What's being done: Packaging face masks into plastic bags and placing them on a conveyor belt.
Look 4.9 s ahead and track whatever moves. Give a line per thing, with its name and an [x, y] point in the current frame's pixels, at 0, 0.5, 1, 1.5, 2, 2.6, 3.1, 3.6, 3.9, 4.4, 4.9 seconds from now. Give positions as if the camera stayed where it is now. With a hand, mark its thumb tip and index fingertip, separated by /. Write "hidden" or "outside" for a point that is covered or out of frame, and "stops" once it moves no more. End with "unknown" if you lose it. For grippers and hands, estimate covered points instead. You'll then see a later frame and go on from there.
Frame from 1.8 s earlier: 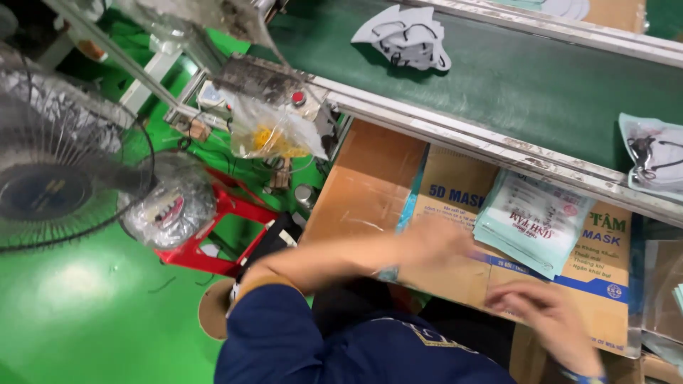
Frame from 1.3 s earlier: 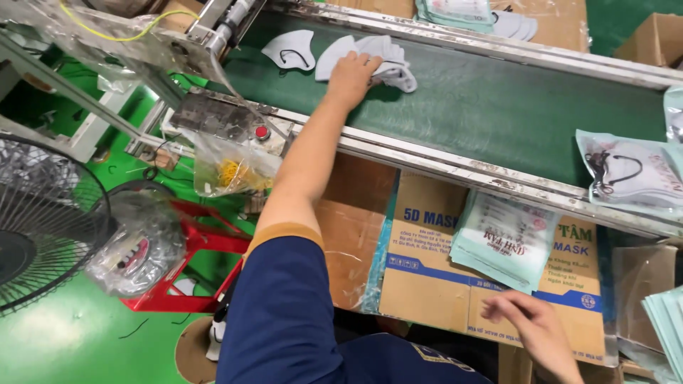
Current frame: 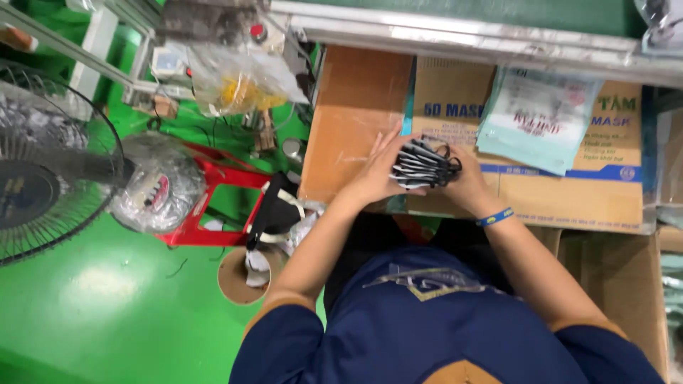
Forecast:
stack of grey face masks: [425, 164] [470, 162] [454, 174] [499, 210] [483, 154] [492, 157] [494, 226] [489, 233] [491, 251] [538, 138] outside
teal plastic mask bag: [537, 117] [537, 117] [537, 117] [538, 117] [567, 134] [533, 145] [505, 210] [502, 214] [500, 237] [546, 117] outside
left hand: [421, 195]/[416, 135] [428, 211]/[430, 136] [425, 171]/[438, 142] [483, 212]/[496, 182] [458, 152]/[466, 137] [490, 165]/[494, 149] [507, 215]/[511, 212] [499, 212]/[502, 187] [498, 221]/[498, 208] [443, 156]/[441, 129] [412, 175]/[413, 168]
right hand: [424, 183]/[433, 155] [432, 194]/[431, 164] [524, 168]/[523, 152] [523, 138]/[516, 127] [520, 146]/[517, 124] [489, 175]/[495, 144] [513, 203]/[514, 173] [539, 174]/[539, 173] [558, 181]/[558, 180] [582, 139]/[579, 129] [576, 151]/[590, 132]

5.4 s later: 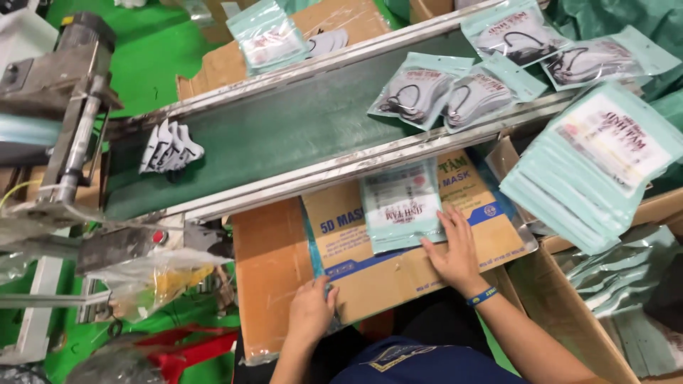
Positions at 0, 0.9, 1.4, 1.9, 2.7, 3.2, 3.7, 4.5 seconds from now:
stack of grey face masks: [171, 147] [220, 120] [335, 213] [344, 272] [364, 263] [317, 284] [404, 291] [364, 231]
teal plastic mask bag: [402, 206] [402, 206] [402, 206] [402, 206] [402, 206] [402, 206] [388, 209] [402, 226]
left hand: [336, 290]/[328, 277] [230, 124]/[225, 118] [339, 241]/[325, 212] [347, 277]/[332, 245] [348, 272]/[340, 249] [306, 281]/[307, 267] [394, 294]/[390, 258] [351, 246]/[348, 235]
right hand: [426, 240]/[440, 213] [418, 241]/[431, 215] [343, 255]/[348, 213] [362, 276]/[354, 246] [365, 282]/[361, 254] [397, 243]/[388, 231] [393, 234]/[387, 224] [348, 268]/[341, 238]

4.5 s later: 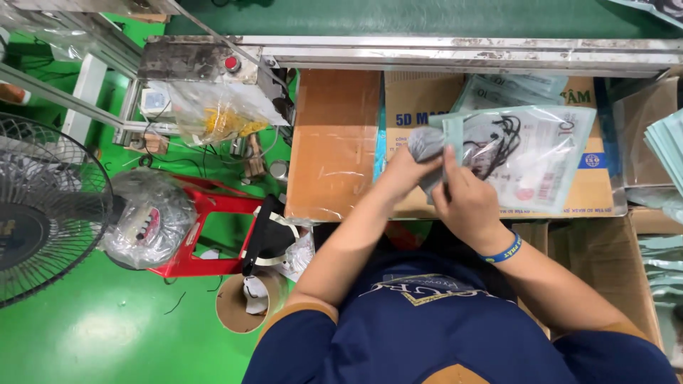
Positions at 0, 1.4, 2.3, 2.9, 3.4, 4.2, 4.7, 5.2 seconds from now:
stack of grey face masks: [461, 149] [438, 245] [434, 234] [573, 37] stops
teal plastic mask bag: [518, 157] [459, 239] [442, 226] [575, 36] stops
left hand: [442, 161]/[441, 148] [449, 225]/[451, 219] [424, 214]/[415, 208] [377, 185]/[378, 183] [359, 62]/outside outside outside outside
right hand: [441, 181]/[450, 145] [484, 232]/[477, 222] [486, 247]/[477, 216] [546, 142]/[583, 115] [514, 174]/[538, 152] [510, 177]/[531, 155] [512, 173]/[531, 152] [488, 140]/[512, 103]

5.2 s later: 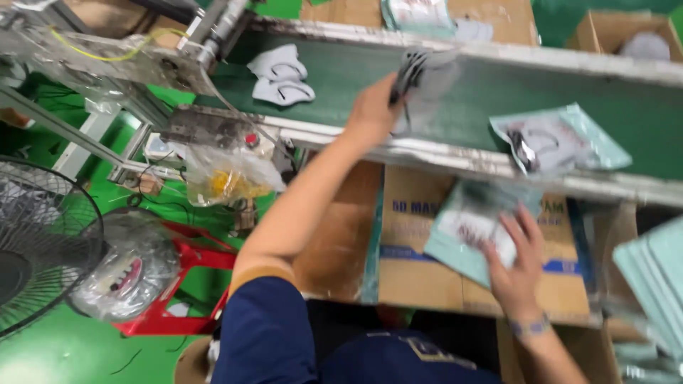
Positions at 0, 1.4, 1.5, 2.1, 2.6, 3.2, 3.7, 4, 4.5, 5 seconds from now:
stack of grey face masks: [424, 80] [407, 313] [408, 294] [381, 297] [390, 303] [406, 299] [431, 321] outside outside outside
single grey face mask: hidden hidden hidden hidden hidden hidden [364, 294] [387, 320] [370, 323] [375, 313]
left hand: [408, 98]/[405, 83] [375, 313]/[382, 287] [390, 309]/[390, 274] [373, 307]/[369, 268] [388, 314]/[380, 266] [378, 294]/[384, 278] [367, 302]/[362, 299] [382, 324]/[384, 310] [340, 275]/[346, 291] [346, 283]/[357, 283]
right hand: [481, 246]/[504, 218] [439, 303]/[425, 292] [457, 277]/[420, 267] [388, 314]/[385, 271] [391, 315]/[394, 286] [395, 317]/[397, 293] [427, 343]/[432, 307] [445, 366]/[419, 331] outside outside

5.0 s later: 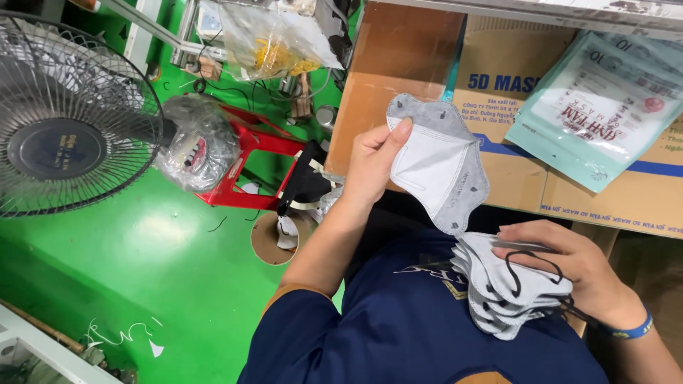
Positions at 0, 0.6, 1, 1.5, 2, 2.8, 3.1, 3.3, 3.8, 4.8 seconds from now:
stack of grey face masks: [507, 284] [479, 221] [486, 179] [449, 144] [485, 141] [533, 180] [526, 131] [522, 110] [550, 169] [489, 270]
teal plastic mask bag: [592, 112] [592, 112] [592, 112] [592, 112] [592, 112] [616, 74] [596, 118] [626, 110] [544, 159] [493, 259]
single grey face mask: [438, 162] [470, 167] hidden hidden hidden hidden hidden hidden hidden hidden
left hand: [405, 128]/[419, 131] [435, 152]/[449, 158] [453, 193]/[468, 151] [441, 149]/[446, 105] [447, 174]/[452, 140] [521, 182]/[541, 143] [501, 135]/[517, 112] [509, 116]/[512, 101] [509, 179]/[530, 164] [481, 221]/[472, 213]
right hand: [523, 279]/[503, 253] [501, 241]/[493, 219] [486, 182]/[494, 132] [462, 160]/[463, 131] [467, 175]/[470, 149] [573, 101]/[565, 87] [587, 106]/[571, 95] [534, 122]/[543, 89] [484, 208]/[486, 176] [540, 225]/[545, 213]

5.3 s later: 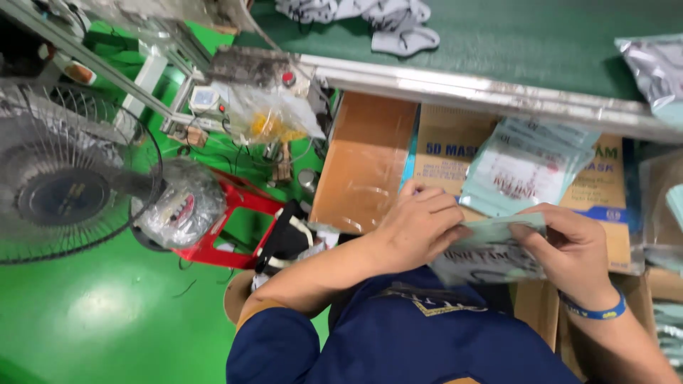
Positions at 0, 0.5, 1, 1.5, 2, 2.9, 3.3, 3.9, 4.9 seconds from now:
stack of grey face masks: [489, 259] [584, 151] [632, 24] [632, 24] [632, 24] hidden hidden hidden hidden
teal plastic mask bag: [491, 249] [590, 137] [636, 23] [636, 23] [636, 23] hidden hidden hidden hidden
stack of grey face masks: [395, 23] [395, 23] outside outside [442, 139] [403, 210] [397, 194] [399, 209] [477, 268]
left hand: [463, 235]/[456, 228] [504, 101]/[498, 97] outside [399, 20]/[402, 3] [461, 163]/[448, 138] [403, 227]/[394, 181] [395, 210]/[393, 192] [391, 204]/[390, 181] [475, 265]/[481, 238]
right hand: [520, 232]/[517, 226] [663, 110]/[658, 112] [654, 133]/outside [583, 173]/[584, 160] [433, 189]/[443, 162] [406, 224]/[413, 177] [413, 235]/[422, 164] [406, 212]/[400, 183] [510, 219]/[516, 213]

